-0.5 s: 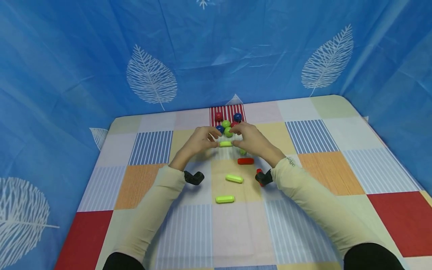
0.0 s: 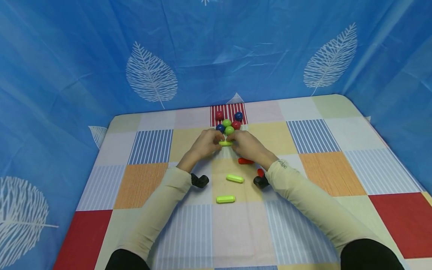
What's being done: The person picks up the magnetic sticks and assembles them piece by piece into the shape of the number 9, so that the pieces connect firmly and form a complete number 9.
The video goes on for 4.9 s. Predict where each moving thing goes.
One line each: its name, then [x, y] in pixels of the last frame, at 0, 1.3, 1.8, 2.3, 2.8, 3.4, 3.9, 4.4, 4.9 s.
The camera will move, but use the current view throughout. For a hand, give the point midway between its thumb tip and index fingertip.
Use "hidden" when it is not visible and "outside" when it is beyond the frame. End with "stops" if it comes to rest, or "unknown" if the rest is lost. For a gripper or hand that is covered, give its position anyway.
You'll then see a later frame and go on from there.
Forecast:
lime green magnetic stick: [225, 143] [222, 155] stops
blue magnetic ball: [220, 128] [220, 128] [220, 128] [220, 128] [220, 128] [220, 128] [216, 130] [224, 135] [231, 143]
left hand: [224, 144] [220, 156] [220, 156] [220, 157] [219, 157] [215, 158] [215, 158] [218, 157] [219, 156]
right hand: [232, 143] [226, 154] [226, 155] [226, 155] [221, 143] [215, 126] [214, 129] [220, 135] [229, 142]

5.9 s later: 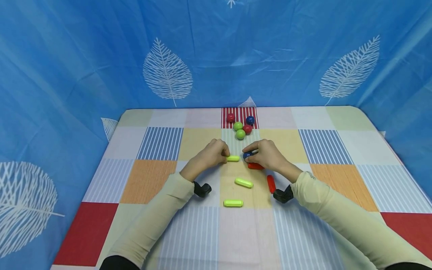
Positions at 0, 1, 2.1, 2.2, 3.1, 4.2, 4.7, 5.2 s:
red magnetic ball: [231, 118] [231, 118] [231, 118] [231, 118] [231, 118] [231, 119] [214, 124] [201, 134]
left hand: [230, 159] [230, 160] [232, 154] [232, 154] [237, 125] [234, 117] [218, 123] [205, 132]

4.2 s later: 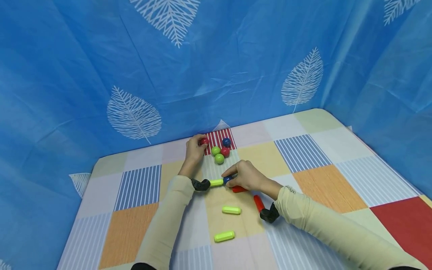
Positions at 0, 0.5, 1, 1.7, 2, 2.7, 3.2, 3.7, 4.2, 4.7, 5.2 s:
red magnetic ball: [205, 142] [190, 150] [177, 163] [185, 178] [191, 184] [198, 184] stops
left hand: [207, 139] [192, 149] [180, 161] [188, 178] [194, 183] [202, 183] [202, 182] [202, 182] [202, 182] [211, 186] [234, 206]

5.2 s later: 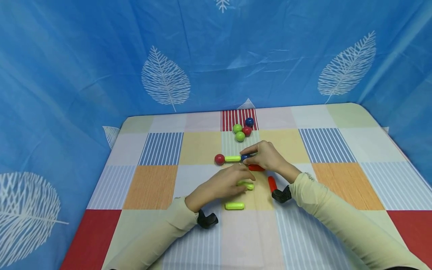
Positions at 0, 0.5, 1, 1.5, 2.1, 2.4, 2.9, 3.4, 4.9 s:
lime green magnetic stick: [246, 185] [246, 186] [244, 186] [233, 180] [218, 172] [214, 169] [214, 167] [217, 167] [220, 170]
left hand: [253, 186] [253, 190] [252, 188] [240, 180] [223, 171] [219, 169] [218, 167] [220, 166] [223, 167]

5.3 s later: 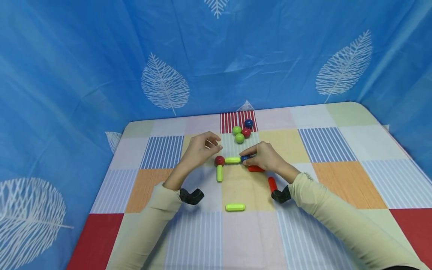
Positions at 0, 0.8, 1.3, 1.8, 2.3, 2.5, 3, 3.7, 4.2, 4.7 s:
green magnetic ball: [237, 130] [237, 130] [237, 130] [238, 130] [237, 131] [232, 131] [215, 136] [200, 147] [197, 160] [206, 179]
left hand: [222, 144] [240, 127] [239, 124] [242, 128] [240, 128] [235, 128] [217, 134] [201, 145] [200, 158] [208, 179]

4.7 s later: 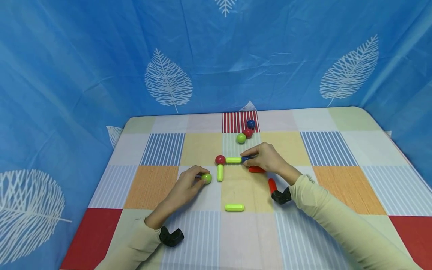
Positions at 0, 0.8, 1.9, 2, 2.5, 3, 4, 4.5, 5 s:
lime green magnetic stick: [234, 160] [234, 160] [234, 160] [234, 160] [234, 160] [234, 160] [220, 158] stops
blue magnetic ball: [245, 160] [245, 160] hidden hidden hidden hidden [232, 157] stops
red magnetic ball: [220, 160] [220, 160] [218, 159] [217, 160] [213, 159] [207, 160] [207, 160] [207, 160] [202, 160]
lime green magnetic stick: [220, 173] [220, 173] [220, 173] [220, 173] [220, 173] [220, 173] [206, 170] stops
green magnetic ball: [207, 178] [212, 184] [214, 186] [214, 186] [215, 185] [220, 184] [207, 184] stops
left hand: [209, 178] [214, 185] [217, 187] [217, 187] [218, 186] [222, 186] [210, 185] [209, 185] [207, 153]
right hand: [244, 160] [244, 161] [219, 155] [218, 158] [218, 157] [231, 152] [232, 159] stops

